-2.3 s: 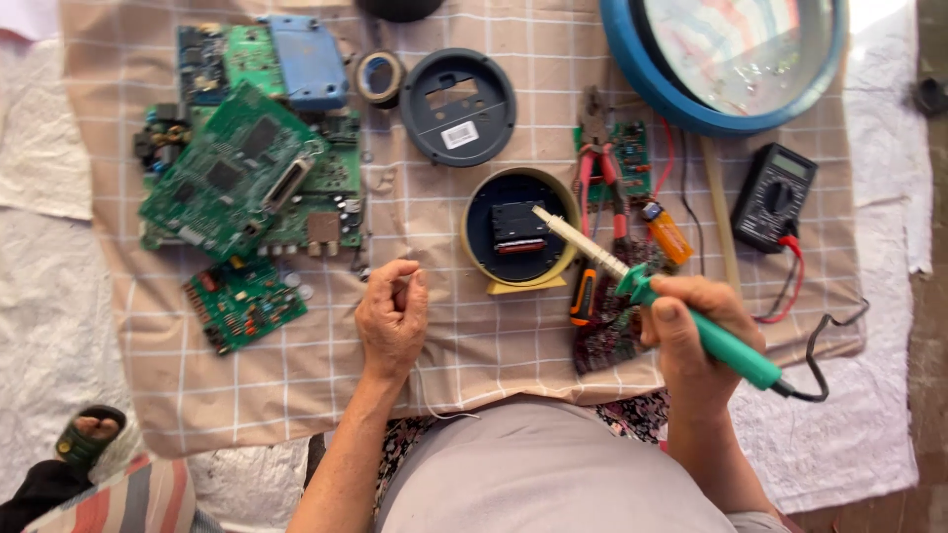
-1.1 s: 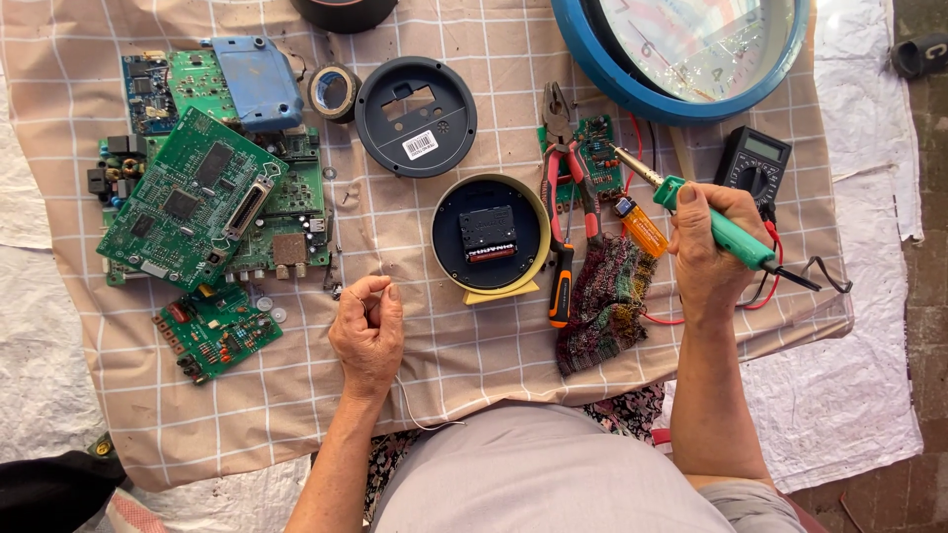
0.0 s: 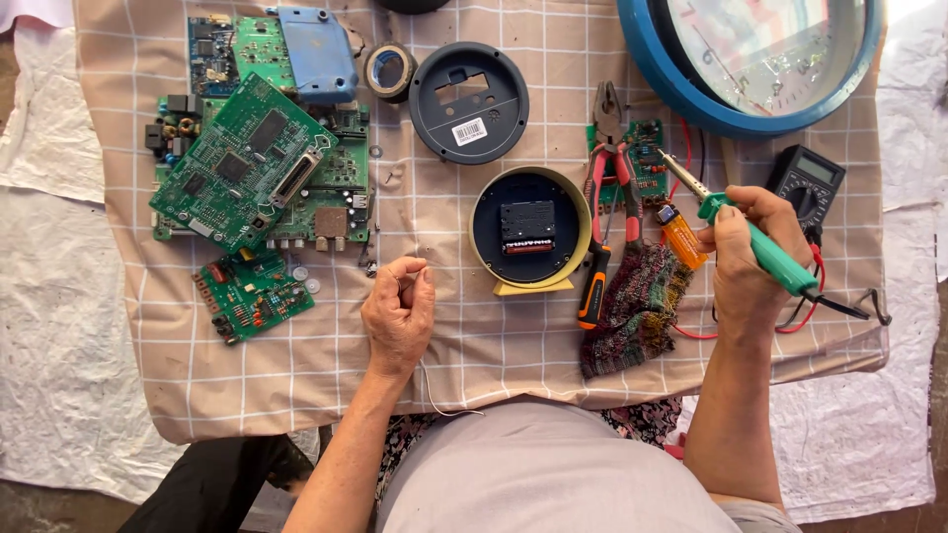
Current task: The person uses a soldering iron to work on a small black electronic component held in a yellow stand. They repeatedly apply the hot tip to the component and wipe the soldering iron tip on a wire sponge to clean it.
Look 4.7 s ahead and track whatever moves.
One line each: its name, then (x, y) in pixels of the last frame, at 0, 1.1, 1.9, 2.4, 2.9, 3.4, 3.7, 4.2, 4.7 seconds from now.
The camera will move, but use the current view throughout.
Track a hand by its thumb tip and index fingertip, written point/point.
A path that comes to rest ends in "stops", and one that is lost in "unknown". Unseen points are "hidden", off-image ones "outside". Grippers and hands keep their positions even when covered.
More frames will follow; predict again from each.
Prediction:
green-handled soldering iron: (745, 234) (712, 288) (701, 280) (701, 281) (769, 292) (766, 232) (762, 224) (755, 226) (752, 228)
right hand: (730, 211)/(730, 195) (691, 246)/(685, 258) (674, 236)/(672, 252) (671, 237)/(669, 251) (762, 251)/(752, 264) (761, 190)/(760, 210) (752, 177)/(747, 194) (746, 177)/(748, 199) (741, 184)/(745, 206)

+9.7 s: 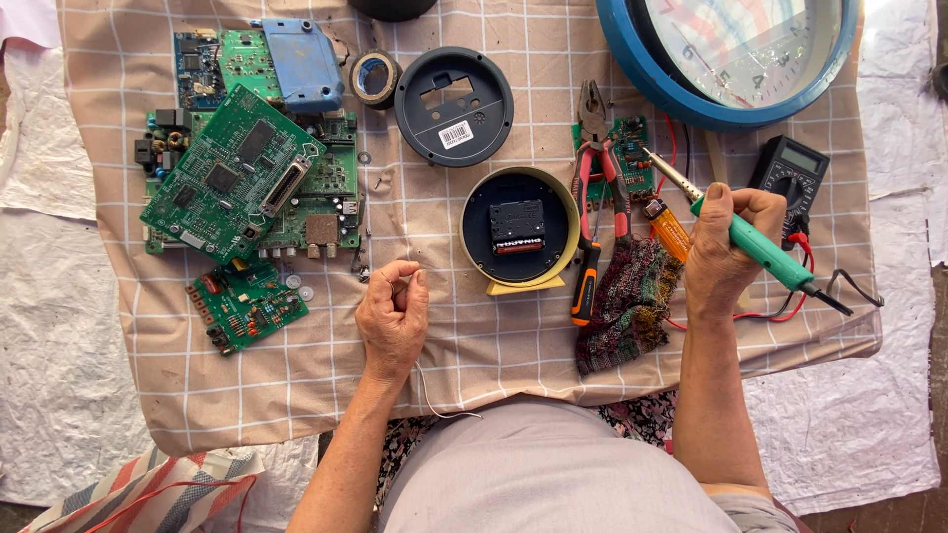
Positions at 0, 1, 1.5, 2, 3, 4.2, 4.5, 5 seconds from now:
green-handled soldering iron: (735, 228) (641, 280) (641, 276) (641, 277) (754, 261) (741, 221) (749, 230) (683, 286)
right hand: (721, 184)/(727, 206) (612, 252)/(617, 259) (605, 247)/(614, 256) (605, 247)/(614, 256) (736, 219)/(737, 234) (720, 175)/(728, 197) (733, 187)/(739, 206) (654, 248)/(656, 257)

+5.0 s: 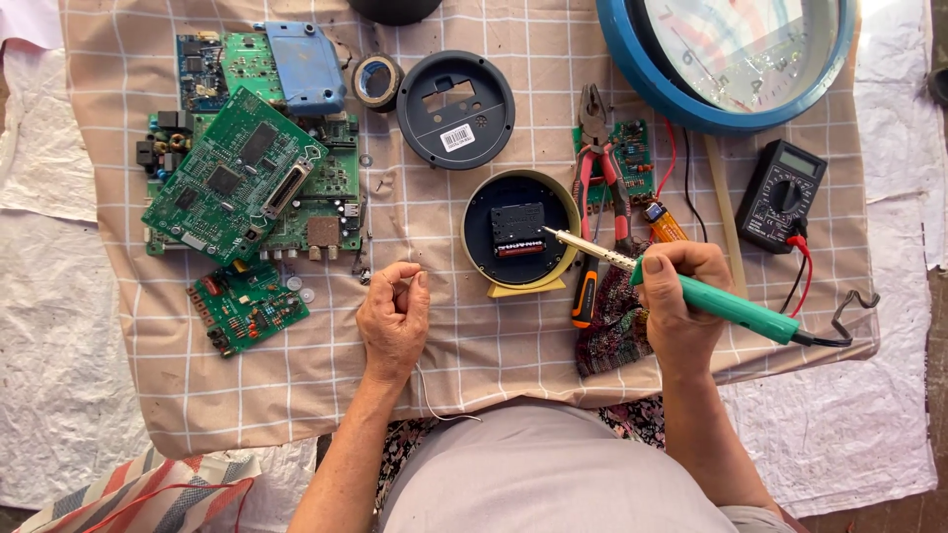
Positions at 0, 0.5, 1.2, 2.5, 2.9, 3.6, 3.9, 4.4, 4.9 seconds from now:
green-handled soldering iron: (681, 287) (678, 280) (752, 231) (713, 319) (749, 377) (740, 400) (747, 406) (806, 366) (760, 159)
thin solder wire: (422, 375) (421, 372) (421, 371) (418, 387) outside (421, 481) (433, 419) (448, 348) (467, 304)
left hand: (420, 275)/(416, 271) (419, 275)/(416, 270) (420, 279)/(414, 271) (404, 285)/(398, 279) outside unknown
right hand: (652, 249)/(655, 258) (648, 243)/(653, 253) (738, 190)/(743, 208) (701, 291)/(699, 294) (743, 347)/(733, 353) (737, 373)/(733, 375) (738, 379)/(736, 378) (744, 353)/(772, 318) (729, 150)/(719, 152)

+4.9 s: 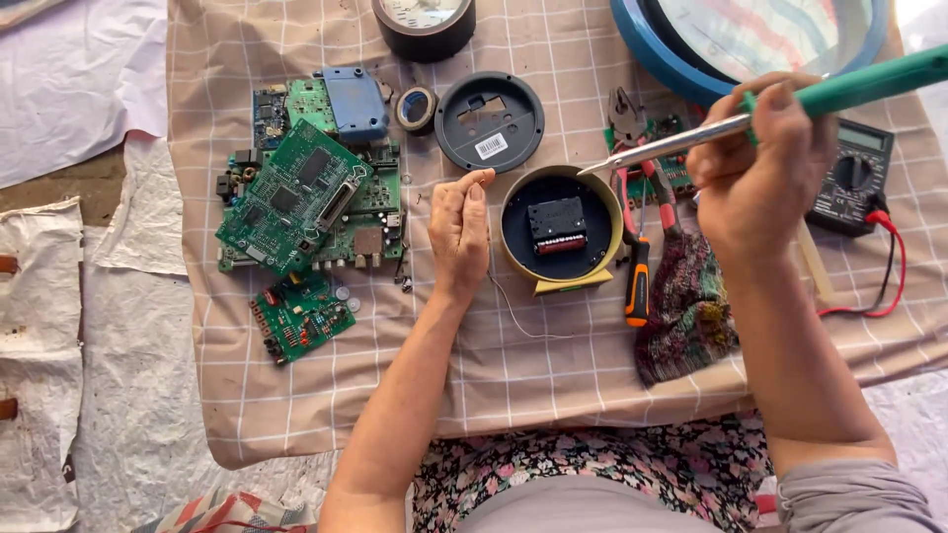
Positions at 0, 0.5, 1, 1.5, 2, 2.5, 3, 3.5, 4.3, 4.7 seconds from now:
green-handled soldering iron: (800, 102) (742, 138) (729, 153) (724, 158) (714, 164) (710, 165) (708, 165) (858, 106) (821, 105) (808, 105)
left hand: (477, 191)/(489, 172) (496, 192)/(497, 177) (501, 199)/(500, 181) (504, 200)/(510, 195) (507, 204)/(510, 204) stops
right hand: (763, 97)/(753, 107) (704, 138)/(702, 134) (692, 150)/(691, 146) (689, 152)/(689, 151) (676, 162)/(677, 156) (672, 161)/(672, 157) (672, 160)/(671, 157) (827, 81)/(822, 96) (781, 88)/(782, 99) (758, 91)/(774, 91)

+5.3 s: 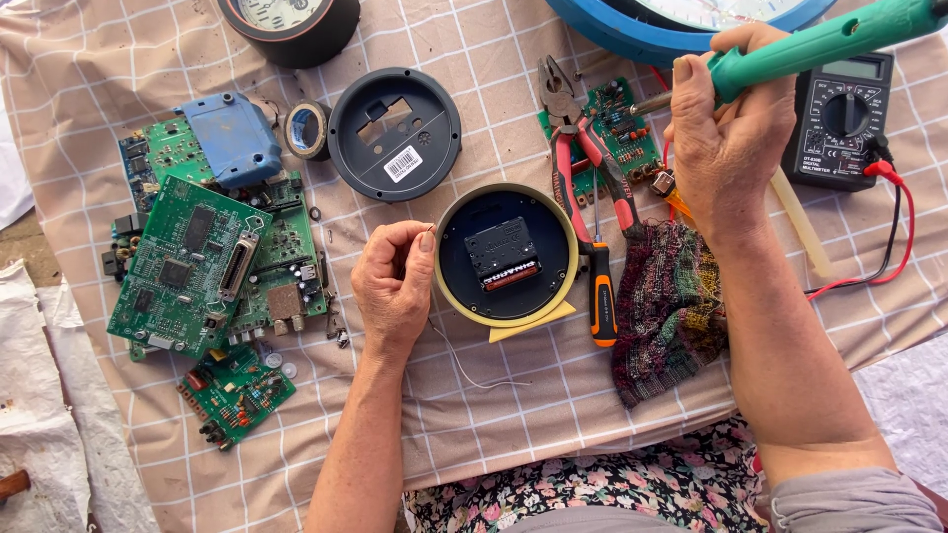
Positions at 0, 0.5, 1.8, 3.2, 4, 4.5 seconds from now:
green-handled soldering iron: (758, 65) (756, 66) (670, 144) (802, 49) (767, 58) (758, 64)
right hand: (693, 55)/(714, 53) (691, 55)/(711, 53) (631, 138)/(627, 137) (753, 29)/(752, 47) (708, 42)/(721, 49) (705, 45)/(720, 50)

